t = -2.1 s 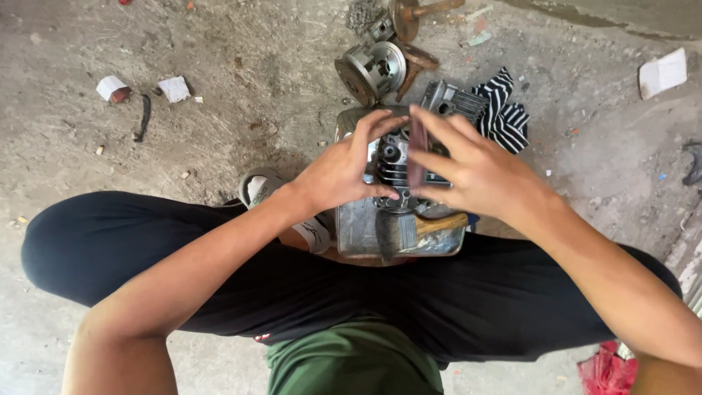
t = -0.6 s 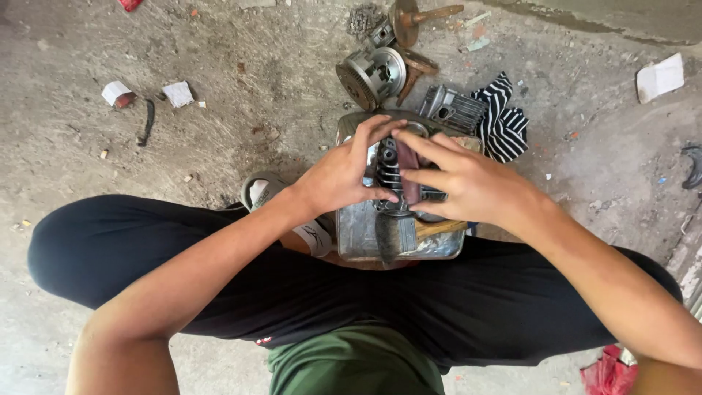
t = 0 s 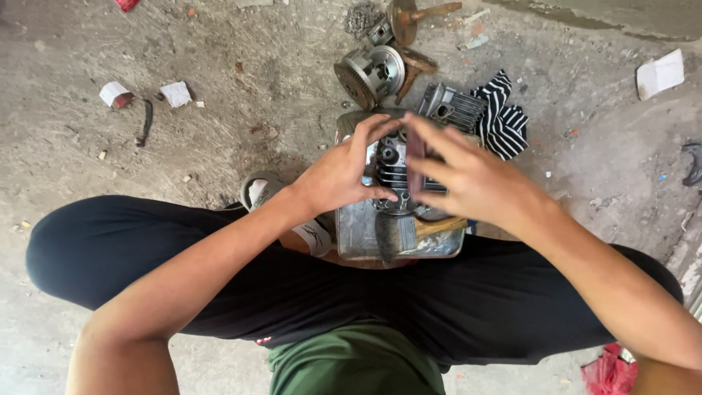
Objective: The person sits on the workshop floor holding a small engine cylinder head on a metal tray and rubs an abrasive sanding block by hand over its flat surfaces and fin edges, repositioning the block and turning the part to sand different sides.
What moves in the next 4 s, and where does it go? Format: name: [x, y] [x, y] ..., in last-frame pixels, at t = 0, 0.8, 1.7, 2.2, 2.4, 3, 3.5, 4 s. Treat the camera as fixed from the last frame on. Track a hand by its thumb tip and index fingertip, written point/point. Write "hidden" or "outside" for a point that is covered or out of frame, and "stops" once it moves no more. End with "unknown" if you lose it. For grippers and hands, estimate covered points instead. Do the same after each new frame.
reddish-brown sanding block: [415, 157] [424, 146] [394, 136] [396, 144] [398, 143] [402, 161] [399, 153] [394, 160]
left hand: [393, 202]/[384, 114] [392, 201]/[398, 123] [387, 160]/[398, 115] [387, 175]/[418, 151] [404, 187]/[416, 149] [393, 206]/[416, 144] [393, 194]/[410, 138] [384, 193]/[407, 149]
right hand: [414, 198]/[403, 161] [417, 197]/[415, 152] [414, 204]/[436, 139] [411, 203]/[427, 153] [412, 202]/[428, 154] [418, 201]/[431, 159] [418, 203]/[428, 161] [417, 207]/[427, 165]

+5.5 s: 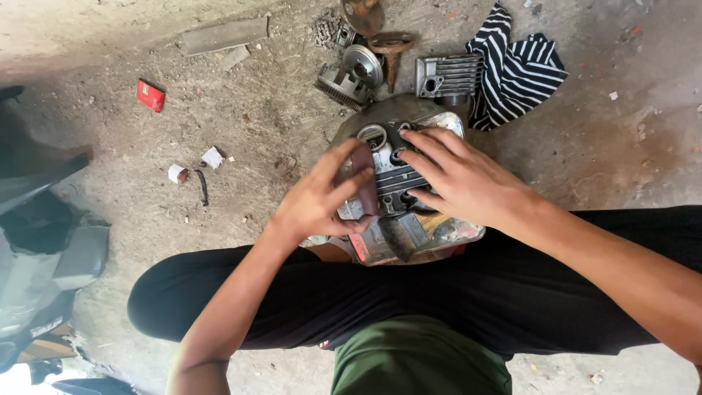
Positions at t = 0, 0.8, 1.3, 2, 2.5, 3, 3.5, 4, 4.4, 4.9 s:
reddish-brown sanding block: [366, 181] [354, 169] [360, 169] [363, 179] [364, 181] [347, 165] [367, 179] [359, 174] [364, 172] [347, 161]
left hand: [366, 219]/[369, 170] [364, 196]/[358, 154] [370, 196]/[360, 155] [367, 213]/[365, 168] [366, 218]/[367, 172] [355, 195]/[348, 154] [370, 211]/[370, 168] [368, 209]/[363, 165] [368, 207]/[365, 164] [358, 196]/[347, 150]

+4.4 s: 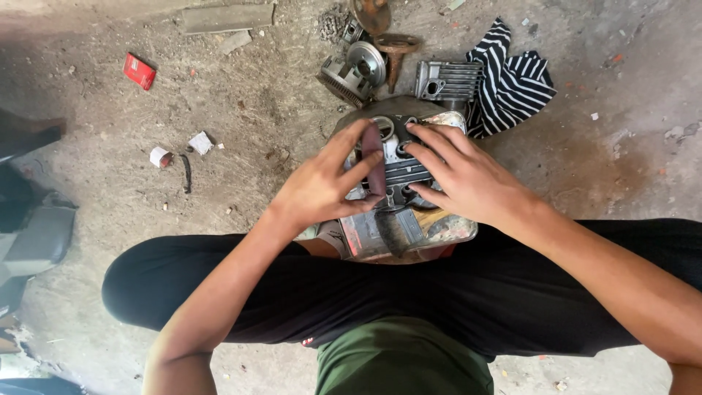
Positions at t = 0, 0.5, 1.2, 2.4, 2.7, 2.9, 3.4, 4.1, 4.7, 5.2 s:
reddish-brown sanding block: [374, 161] [359, 148] [395, 165] [462, 124] [457, 130] [452, 123] [428, 151] [416, 144] [407, 180] [424, 152]
finned engine cylinder head: [394, 165] [390, 164] [387, 160] [410, 147] [397, 147] [397, 150] [386, 154] [380, 149] [381, 163] [394, 150]
left hand: [374, 197]/[378, 153] [365, 185]/[363, 136] [408, 208]/[376, 123] [400, 193]/[383, 119] [397, 184]/[376, 110] [393, 189]/[378, 125] [391, 191]/[375, 129] [386, 185]/[369, 122] [395, 193]/[390, 129] [403, 188]/[403, 124]
right hand: [413, 190]/[412, 146] [412, 190]/[411, 146] [410, 199]/[397, 168] [452, 146]/[464, 112] [447, 148]/[462, 114] [448, 145]/[459, 110] [415, 186]/[409, 127] [416, 192]/[407, 120] [403, 225]/[387, 173] [415, 204]/[417, 127]

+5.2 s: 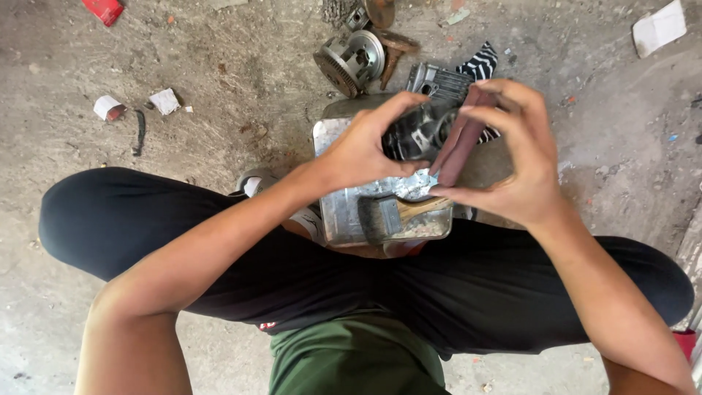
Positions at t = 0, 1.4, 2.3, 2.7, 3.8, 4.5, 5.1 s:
reddish-brown sanding block: [462, 137] [456, 133] [430, 160] [458, 130] [435, 140] [424, 156] [443, 134]
finned engine cylinder head: [419, 134] [415, 150] [407, 158] [415, 154] [407, 152] [407, 152] [413, 151]
left hand: [420, 172]/[434, 110] [401, 195]/[414, 118] [400, 197]/[414, 123] [401, 194]/[412, 115] [403, 190]/[402, 107] [398, 191]/[406, 114] [398, 194]/[408, 118]
right hand: [434, 188]/[468, 110] [435, 185]/[442, 129] [418, 206]/[421, 157] [451, 156]/[456, 121] [422, 177]/[430, 146] [414, 198]/[422, 153] [428, 181]/[450, 112]

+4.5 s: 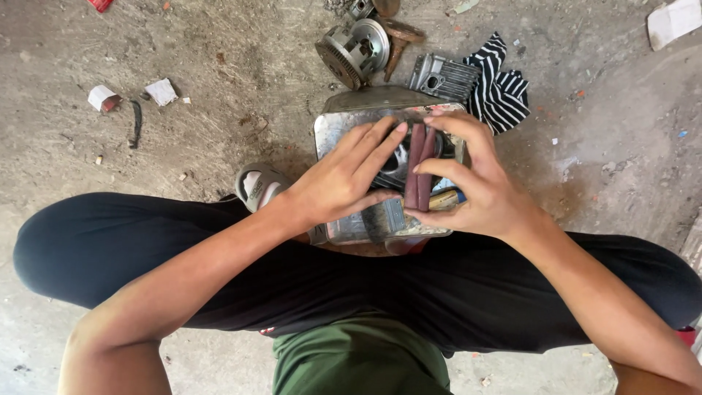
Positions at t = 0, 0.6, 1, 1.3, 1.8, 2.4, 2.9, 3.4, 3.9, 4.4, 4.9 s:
reddish-brown sanding block: [420, 168] [440, 146] [436, 161] [437, 163] [430, 171] [435, 153] [432, 166] [424, 170] [424, 169] [433, 150] [444, 139]
left hand: [392, 201]/[401, 125] [392, 205]/[403, 129] [394, 204]/[403, 128] [391, 207]/[405, 133] [392, 206]/[403, 131] [392, 209]/[408, 133] [394, 210]/[405, 133] [392, 208]/[404, 135] [393, 209]/[404, 139] [391, 209]/[402, 134] [390, 208]/[401, 132]
right hand: [409, 209]/[418, 168] [423, 192]/[448, 125] [419, 207]/[429, 147] [415, 212]/[433, 155] [408, 214]/[429, 153] [421, 198]/[437, 137] [412, 213]/[429, 148] [417, 215]/[418, 155] [417, 215]/[421, 152] [415, 197]/[432, 130] [425, 184]/[446, 121]

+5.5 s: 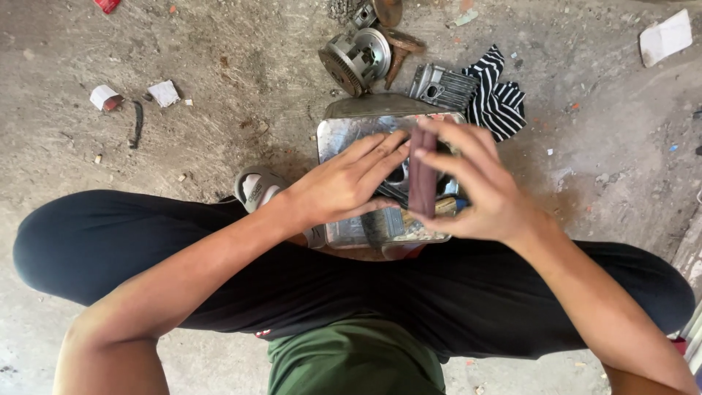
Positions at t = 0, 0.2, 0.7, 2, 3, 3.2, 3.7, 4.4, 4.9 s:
reddish-brown sanding block: [422, 171] [436, 152] [419, 171] [425, 166] [427, 159] [427, 163] [422, 165] [443, 136] [421, 163]
finned engine cylinder head: [400, 176] [406, 171] [397, 176] [402, 173] [401, 172] [403, 171] [400, 173] [401, 163] [387, 148]
left hand: [393, 211]/[404, 143] [394, 212]/[406, 138] [393, 211]/[404, 146] [393, 211]/[405, 144] [392, 210]/[407, 140] [393, 212]/[407, 141] [390, 213]/[403, 141] [395, 204]/[394, 122] [389, 180]/[374, 98]
right hand: [412, 219]/[417, 154] [419, 200]/[437, 134] [410, 215]/[412, 157] [411, 212]/[421, 150] [416, 207]/[424, 144] [414, 209]/[426, 148] [411, 214]/[419, 148] [428, 178]/[445, 116] [410, 198]/[421, 136]

